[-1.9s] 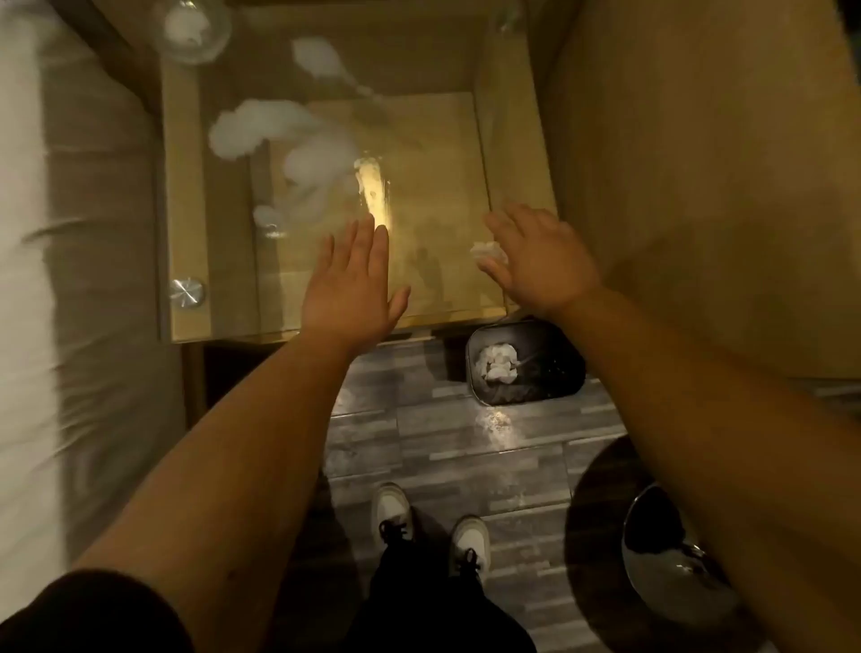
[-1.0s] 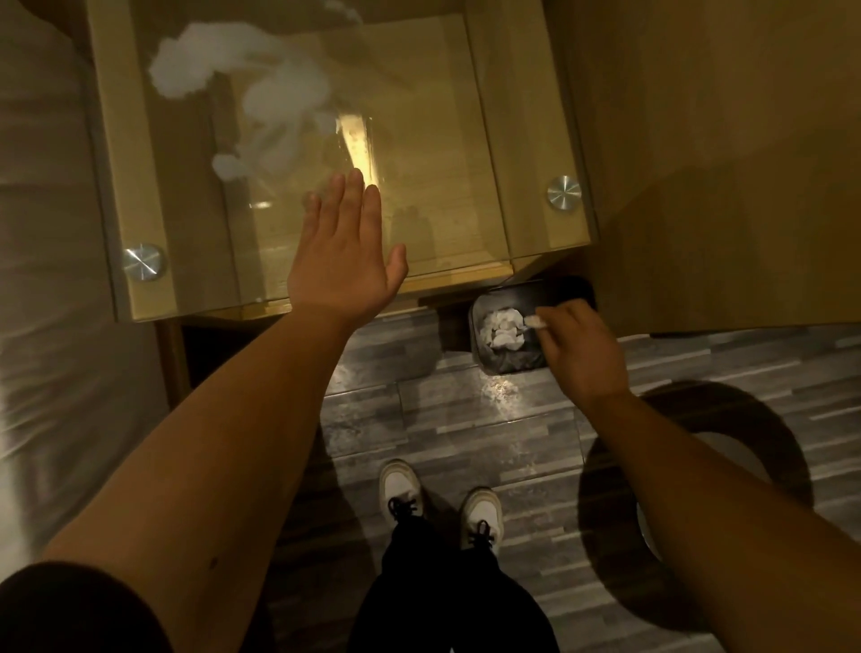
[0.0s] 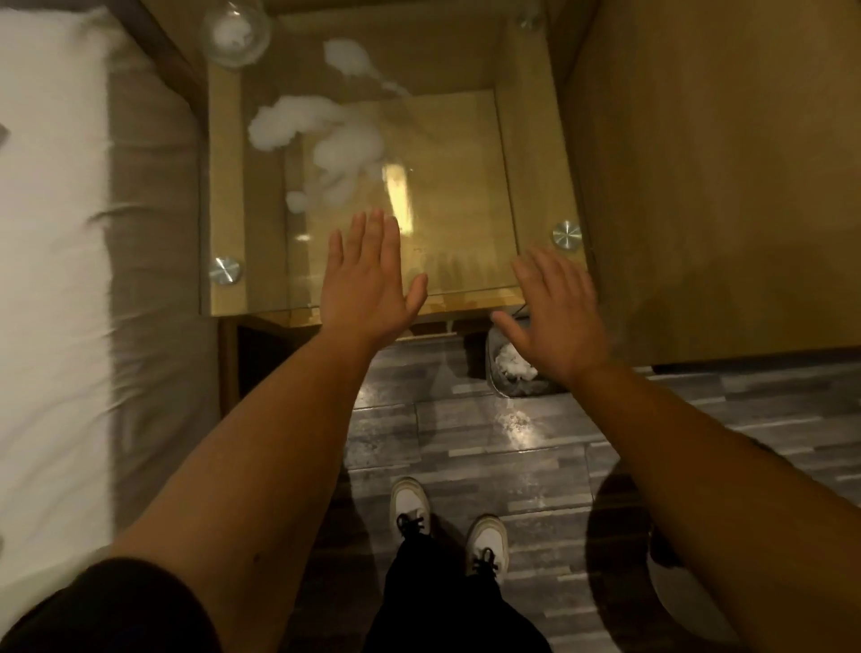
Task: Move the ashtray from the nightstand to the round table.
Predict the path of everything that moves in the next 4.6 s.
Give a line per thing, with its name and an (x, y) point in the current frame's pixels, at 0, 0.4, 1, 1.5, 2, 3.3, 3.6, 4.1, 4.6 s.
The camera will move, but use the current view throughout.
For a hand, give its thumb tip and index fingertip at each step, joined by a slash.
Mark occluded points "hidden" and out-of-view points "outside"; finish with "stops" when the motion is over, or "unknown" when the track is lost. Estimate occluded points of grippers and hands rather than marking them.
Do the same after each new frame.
clear glass ashtray: (235, 32) (235, 32) (235, 32) (235, 32) (237, 32) outside outside outside outside
left hand: (422, 271)/(385, 216) (356, 286)/(296, 224) (251, 178)/(197, 125) (245, 98)/(189, 49) (246, 69)/(186, 19) outside outside outside outside
right hand: (495, 311)/(518, 259) (419, 254)/(445, 174) (303, 150)/(328, 76) (269, 85)/(288, 17) (256, 71)/outside outside outside outside outside

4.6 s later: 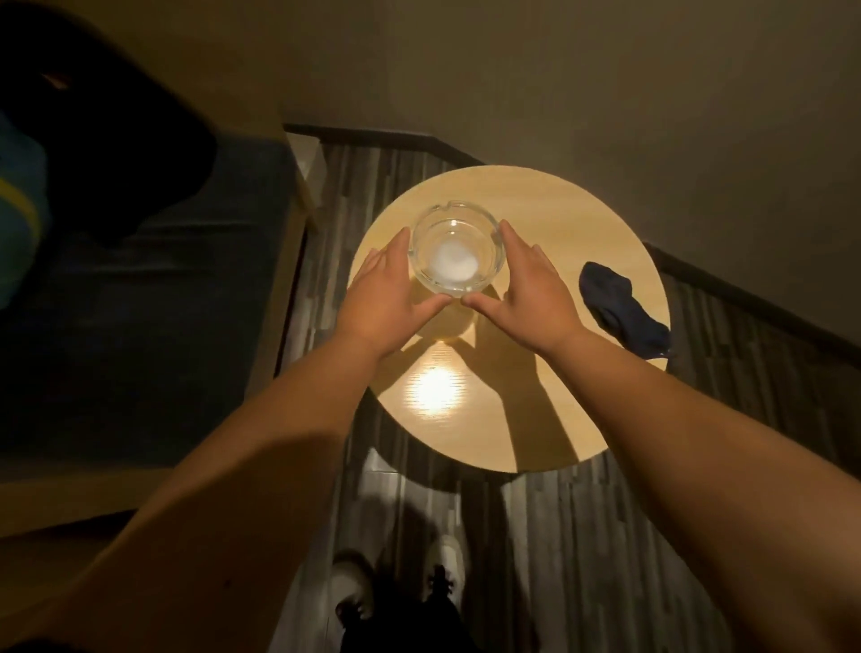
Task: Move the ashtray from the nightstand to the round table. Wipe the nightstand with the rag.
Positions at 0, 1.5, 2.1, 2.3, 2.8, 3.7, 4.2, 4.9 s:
clear glass ashtray: (456, 249) (497, 278) (497, 278) (497, 278) (497, 278) (497, 278) hidden hidden
dark blue rag: (623, 310) (623, 310) (623, 310) (631, 319) (617, 295) (48, 357) outside outside
left hand: (454, 294)/(409, 226) (488, 309)/(463, 252) (627, 347)/(643, 297) (636, 349)/(654, 307) (616, 291)/(617, 284) (20, 389)/outside outside outside
right hand: (459, 292)/(498, 219) (509, 324)/(551, 273) (657, 371)/(699, 340) (672, 386)/(715, 357) (657, 354)/(690, 324) (109, 361)/(123, 285) outside outside

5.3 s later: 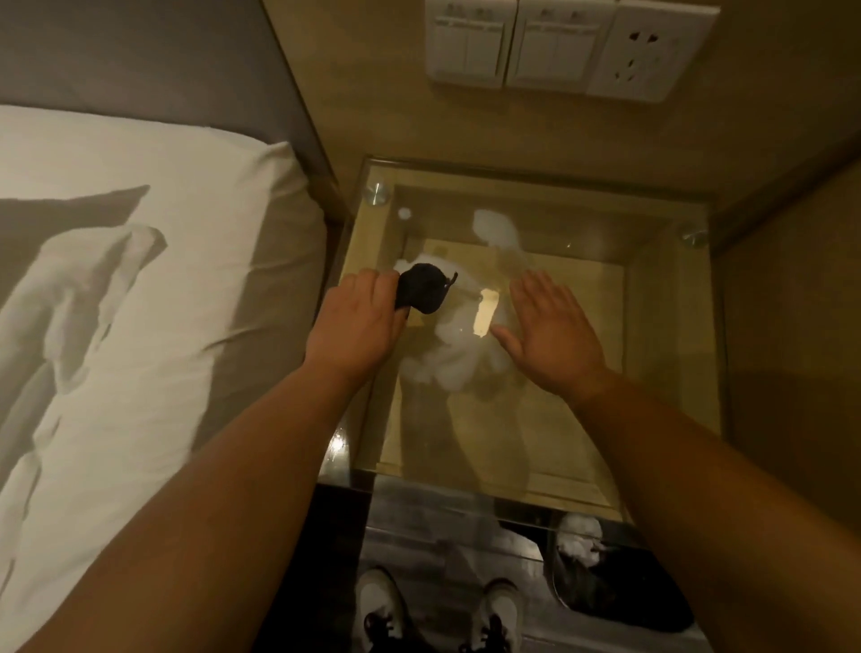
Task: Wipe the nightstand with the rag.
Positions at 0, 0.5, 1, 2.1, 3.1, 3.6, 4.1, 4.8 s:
dark blue rag: (414, 288) (419, 183) (422, 194) (380, 507) (463, 247) (453, 460) (490, 484) (509, 200)
left hand: (397, 307)/(386, 289) (400, 189)/(402, 158) (418, 199)/(425, 175) (344, 529)/(361, 489) (460, 265)/(468, 238) (442, 497)/(461, 457) (466, 502)/(483, 466) (511, 214)/(517, 187)
right hand: (495, 324)/(516, 281) (503, 315)/(518, 292) (502, 323)/(518, 294) (530, 318)/(552, 288) (532, 326)/(550, 289) (534, 320)/(551, 286) (557, 319)/(570, 287) (563, 326)/(569, 293)

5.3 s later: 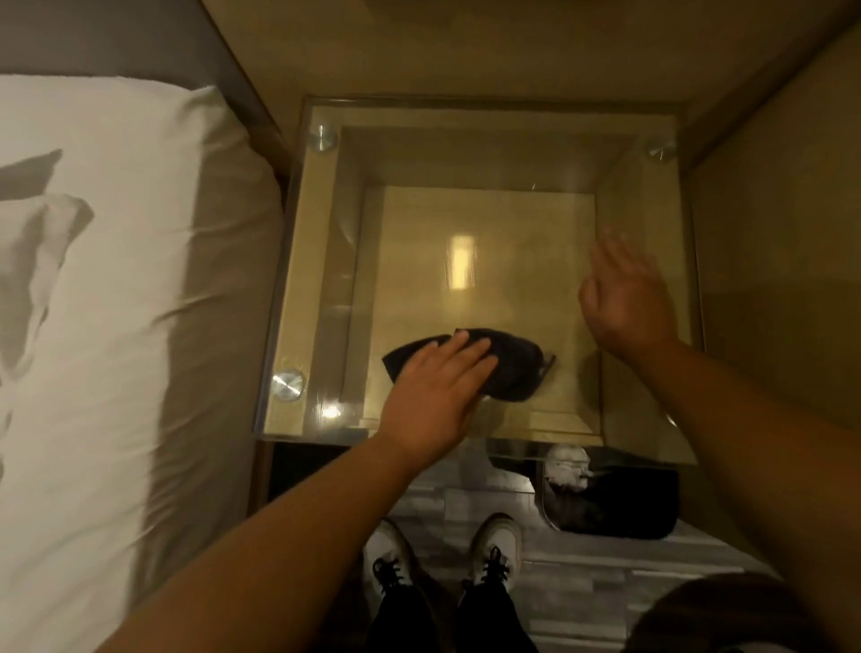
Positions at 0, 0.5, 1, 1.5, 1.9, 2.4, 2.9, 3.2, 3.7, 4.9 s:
dark blue rag: (478, 364) (490, 460) (562, 126) (533, 162) (526, 380) (515, 462) (621, 111) (627, 119) (591, 359) (763, 568)
left hand: (474, 398)/(491, 358) (480, 483)/(501, 446) (542, 130)/(560, 97) (531, 191)/(547, 157) (515, 421)/(546, 377) (499, 491)/(537, 462) (600, 127)/(625, 89) (621, 141)/(633, 109) (587, 398)/(619, 364) (713, 621)/(822, 619)
right hand: (587, 277)/(595, 241) (588, 297)/(602, 257) (590, 297)/(599, 267) (593, 298)/(598, 268) (623, 286)/(623, 262) (622, 349)/(629, 315) (620, 352)/(630, 316) (621, 351)/(623, 319) (688, 330)/(703, 297) outside

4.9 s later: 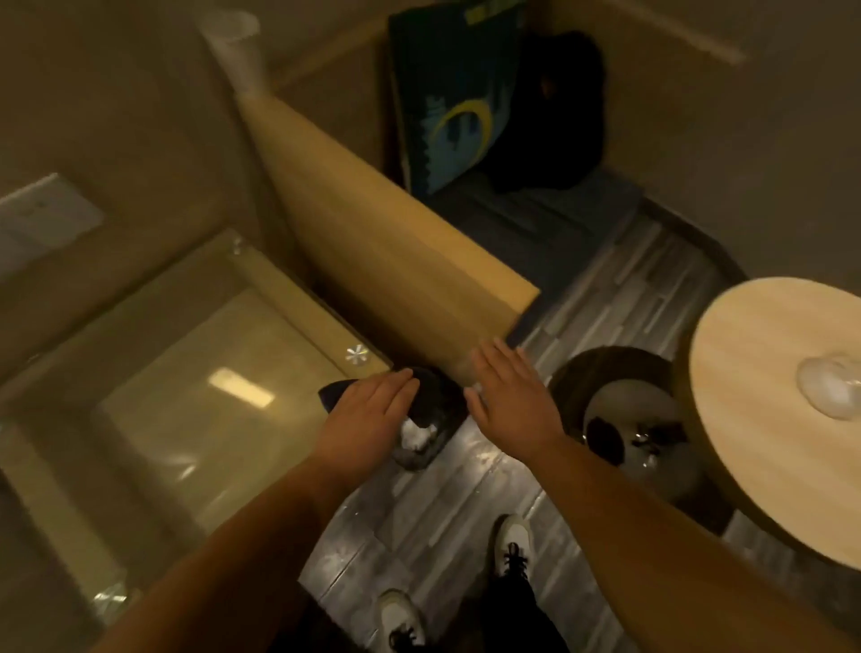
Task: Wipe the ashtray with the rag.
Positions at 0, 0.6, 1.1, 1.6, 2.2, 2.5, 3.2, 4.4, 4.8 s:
clear glass ashtray: (831, 385) (831, 385) (831, 385) (831, 385) (831, 385) (834, 382) (819, 391) (805, 396) (808, 398)
dark blue rag: (377, 394) (750, 423) outside outside outside outside outside (804, 388) (808, 399)
left hand: (389, 434)/(407, 389) (726, 438)/(775, 413) outside outside (826, 372)/(802, 348) (839, 408)/(808, 366) (815, 402)/(802, 360) (803, 409)/(796, 371) (801, 410)/(793, 371)
right hand: (467, 390)/(475, 351) (814, 481)/(821, 456) outside outside (857, 480)/(858, 455) (855, 477)/outside outside (811, 395)/(803, 384) (818, 404)/(804, 399)

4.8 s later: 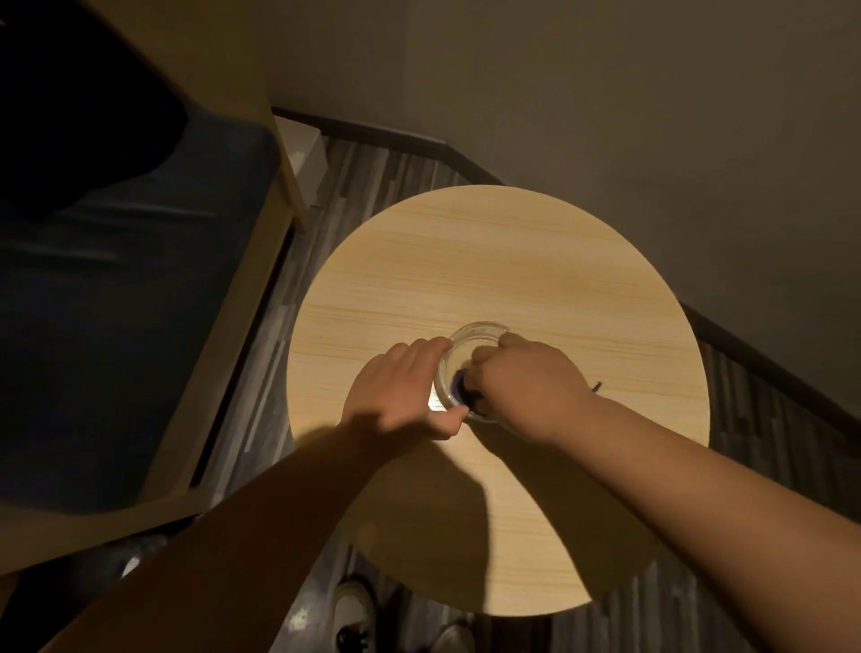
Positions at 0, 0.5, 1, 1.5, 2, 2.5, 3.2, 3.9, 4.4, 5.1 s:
clear glass ashtray: (480, 370) (481, 371) (476, 366) (479, 368) (524, 317) (492, 361) stops
dark blue rag: (464, 386) (481, 392) (466, 348) (464, 386) (514, 301) (473, 352) (472, 349) (496, 349) (495, 339) (571, 381)
left hand: (460, 407)/(447, 344) (460, 405)/(447, 341) (460, 404)/(446, 342) (462, 403)/(448, 342) (455, 397)/(436, 371) (472, 397)/(448, 330) (480, 392)/(466, 338) (479, 400)/(459, 344) (479, 399)/(457, 344) (484, 400)/(456, 337)
right hand: (474, 391)/(463, 386) (497, 392)/(487, 391) (478, 356)/(472, 341) (471, 391)/(467, 388) (517, 305)/(525, 296) (479, 361)/(475, 345) (477, 358)/(480, 348) (501, 358)/(501, 344) (503, 353)/(508, 339) (551, 329)/(535, 344)

